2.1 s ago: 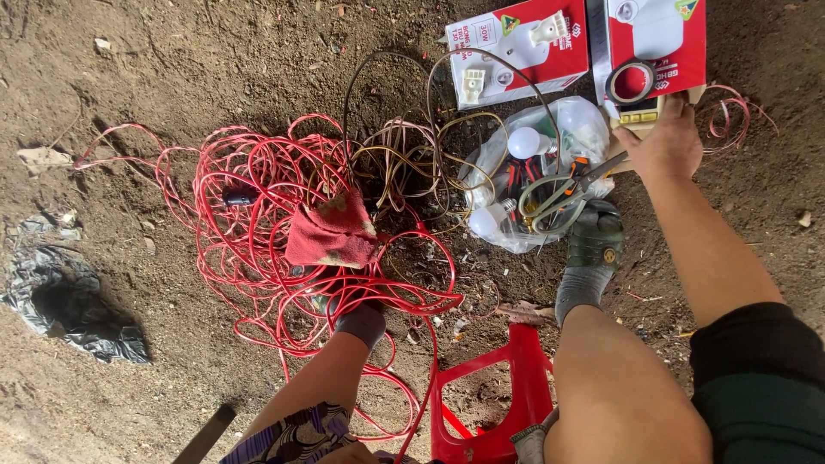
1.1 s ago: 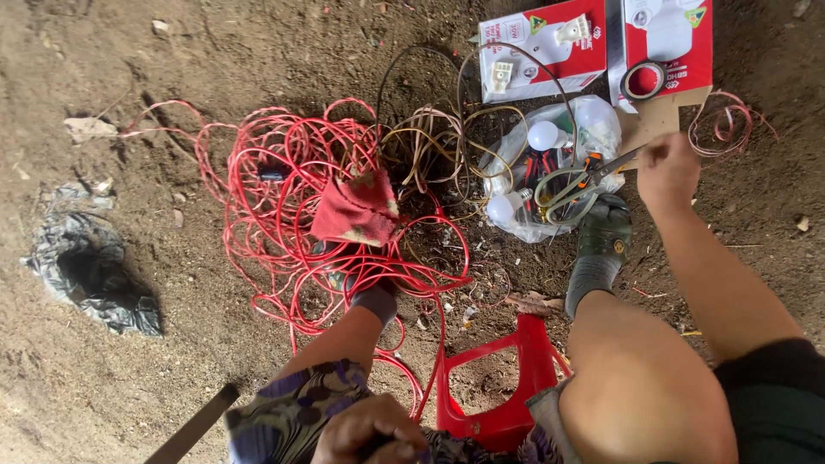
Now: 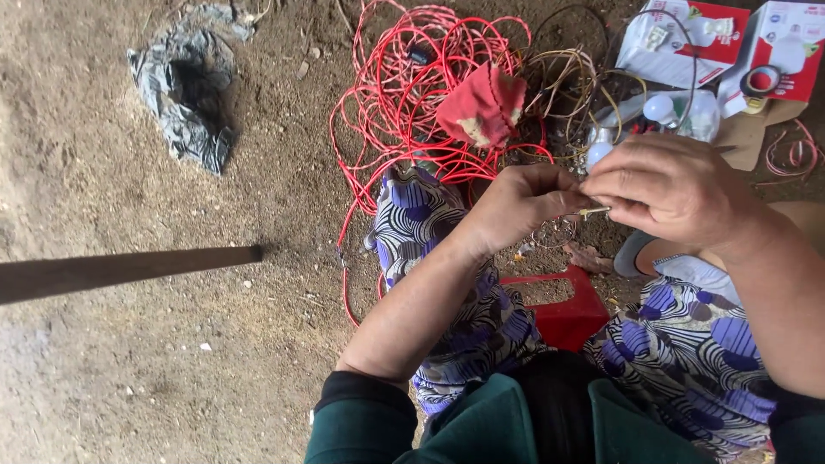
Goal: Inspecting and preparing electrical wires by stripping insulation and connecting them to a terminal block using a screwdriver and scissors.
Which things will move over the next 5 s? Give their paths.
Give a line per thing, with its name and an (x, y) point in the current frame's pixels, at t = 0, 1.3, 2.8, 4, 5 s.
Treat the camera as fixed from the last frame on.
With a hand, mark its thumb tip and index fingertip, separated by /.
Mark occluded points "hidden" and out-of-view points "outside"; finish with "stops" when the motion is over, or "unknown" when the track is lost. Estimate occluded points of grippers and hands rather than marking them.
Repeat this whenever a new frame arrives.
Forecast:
red electrical cable: (576, 206) (573, 203) (579, 207) (545, 142) (578, 131)
left hand: (580, 201)/(585, 198) (571, 203)/(573, 210) (577, 207)/(585, 213) (543, 129)/(553, 130) (575, 132)/(582, 128)
right hand: (594, 203)/(588, 187) (604, 186)/(585, 183) (596, 199)/(585, 193) (553, 165)/(561, 156) (641, 131)/(645, 121)

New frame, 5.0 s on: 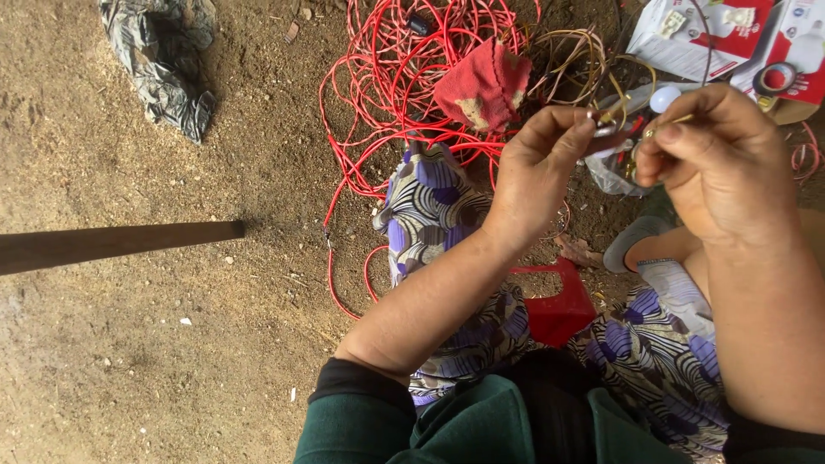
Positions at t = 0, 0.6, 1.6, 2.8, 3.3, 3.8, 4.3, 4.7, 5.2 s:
red electrical cable: (592, 128) (619, 181) (609, 184) (593, 166) (593, 178) (604, 184) (617, 194) (618, 186) (620, 199)
brass plug pin: (660, 128) (647, 159) (625, 173) (610, 154) (606, 167) (615, 174) (625, 182) (632, 171) (632, 180)
left hand: (588, 128)/(596, 125) (613, 185)/(618, 186) (600, 187)/(609, 183) (583, 170)/(596, 164) (587, 185)/(596, 175) (594, 190)/(605, 180) (616, 188)/(624, 186) (612, 180)/(620, 179) (619, 191)/(635, 192)
right hand: (661, 133)/(668, 123) (666, 152)/(656, 144) (640, 171)/(633, 157) (633, 160)/(623, 144) (620, 164)/(613, 151) (627, 161)/(620, 157) (630, 176)/(627, 163) (643, 171)/(643, 154) (656, 169)/(643, 160)

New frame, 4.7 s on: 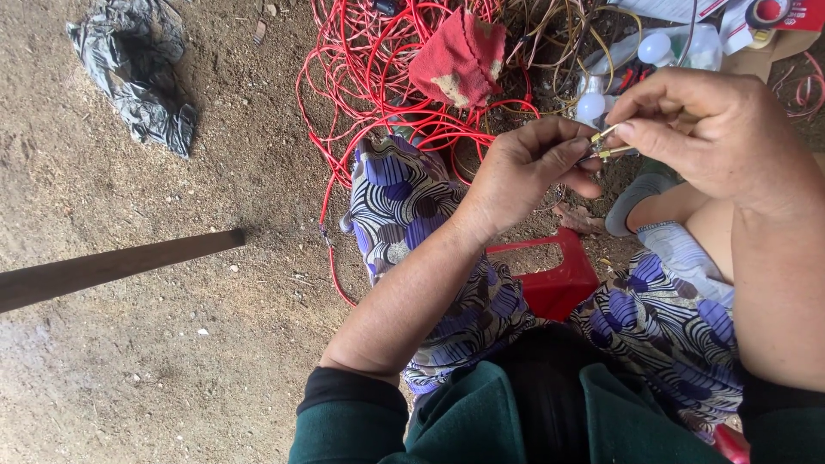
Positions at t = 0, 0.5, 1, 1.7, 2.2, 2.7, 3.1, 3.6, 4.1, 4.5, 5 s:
red electrical cable: (589, 152) (592, 165) (597, 176) (598, 178) (513, 109) (510, 69) (530, 28) (527, 73) (533, 126) (527, 136) (522, 135)
brass plug pin: (602, 134) (605, 143) (610, 155) (620, 147) (501, 75) (468, 51) (489, 17) (512, 41) (523, 90) (516, 101) (516, 99)
orange and black screwdriver: hidden hidden hidden hidden (699, 67) (720, 66) (734, 65) (750, 64) outside (774, 194) (746, 184)
left hand: (582, 146)/(592, 144) (589, 157)/(607, 157) (597, 168)/(613, 166) (603, 160)/(611, 172) (500, 97)/(511, 97) (477, 57)/(490, 70) (500, 21)/(509, 32) (509, 61)/(520, 67) (517, 113)/(525, 116) (508, 123)/(516, 129) (506, 119)/(518, 123)
right hand: (614, 133)/(611, 115) (628, 128)/(614, 120) (622, 140)/(619, 126) (633, 142)/(624, 105) (791, 56)/(789, 51) (685, 83)/(698, 89) (688, 92)/(714, 81) (778, 47)/(784, 39) outside outside (805, 223)/outside

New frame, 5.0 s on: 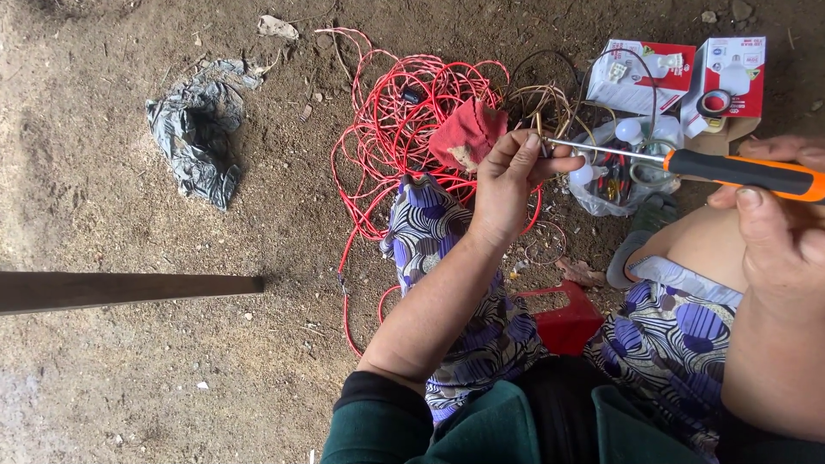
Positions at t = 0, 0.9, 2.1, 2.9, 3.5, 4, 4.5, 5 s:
orange and black screwdriver: (709, 166) (701, 189) (708, 184) (702, 177) (697, 172) (700, 162) (691, 168) (689, 176)
right hand: (754, 188)/(782, 158) (734, 214)/(748, 190) (759, 200)/(787, 161) unknown

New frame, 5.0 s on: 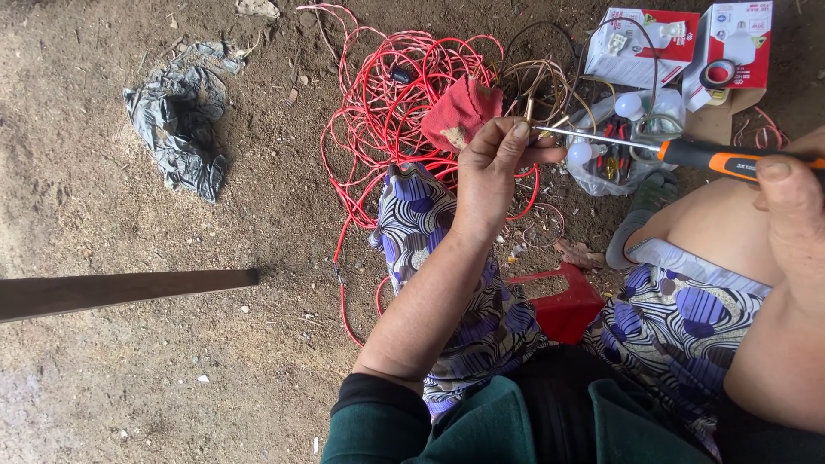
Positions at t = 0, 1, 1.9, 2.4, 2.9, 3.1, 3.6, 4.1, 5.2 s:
red electrical cable: (534, 139) (529, 135) (528, 134) (527, 131) (566, 142) (589, 148) (593, 158) (602, 149) (594, 166)
brass plug pin: (528, 111) (525, 108) (522, 107) (519, 102) (588, 122) (616, 134) (630, 143) (631, 135) (622, 154)
orange and black screwdriver: (693, 155) (692, 144) (688, 154) (678, 149) (804, 115) (721, 118) (669, 127) (675, 99) (667, 120)
left hand: (522, 127)/(528, 135) (519, 123)/(526, 133) (519, 126)/(523, 133) (515, 122)/(522, 128) (589, 148)/(591, 126) (607, 153)/(612, 137) (614, 161)/(622, 140) (611, 156)/(615, 149) (589, 165)/(606, 160)
right hand: (768, 158)/(768, 162) (729, 173)/(739, 154) (753, 154)/(751, 145) (750, 147)/(739, 149) (715, 168)/(733, 151) (669, 157)/(675, 128) (639, 149)/(649, 143) (638, 139)/(638, 124) (627, 149)/(632, 143)

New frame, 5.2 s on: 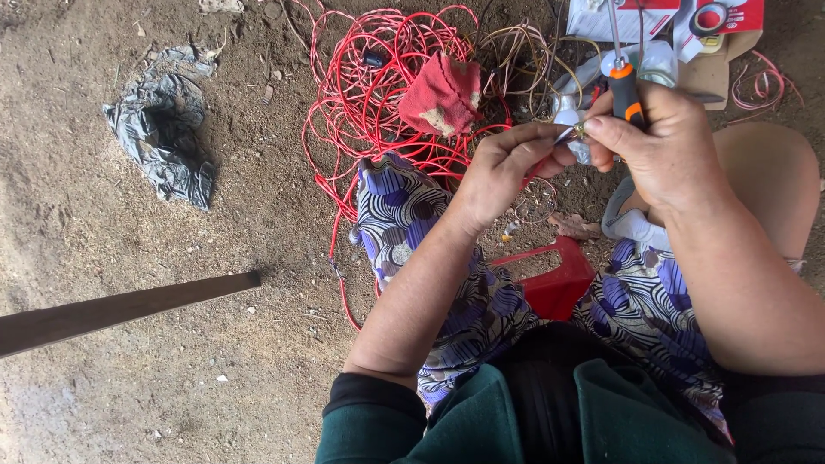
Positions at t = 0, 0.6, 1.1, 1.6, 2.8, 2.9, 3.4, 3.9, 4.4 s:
red electrical cable: (554, 144) (564, 165) (564, 137) (437, 79) (454, 76) (459, 72) (468, 84) (512, 89) (480, 101)
brass plug pin: (581, 129) (593, 149) (610, 114) (444, 47) (448, 68) (454, 66) (480, 76) (552, 54) (513, 56)
orange and black screwdriver: (624, 88) (632, 106) (670, 73) (731, 94) hidden hidden hidden hidden hidden
scissors with grey-green handles: (683, 95) (683, 95) (683, 95) (683, 95) (666, 74) (666, 76) (677, 92) (770, 111) (612, 196)
left hand: (549, 143)/(567, 136) (565, 178)/(568, 169) (561, 156)/(565, 132) (438, 95)/(453, 77) (455, 78)/(468, 81) (460, 75)/(473, 77) (468, 91)/(473, 80) (507, 99)/(522, 101) (473, 118)/(495, 110)
right hand: (585, 123)/(590, 116) (602, 140)/(604, 133) (641, 111)/(640, 94) (719, 109)/(716, 103) (634, 88)/(639, 80) (636, 85)/(636, 83) (663, 104)/(662, 101) (744, 109)/(752, 108) (595, 263)/(612, 160)

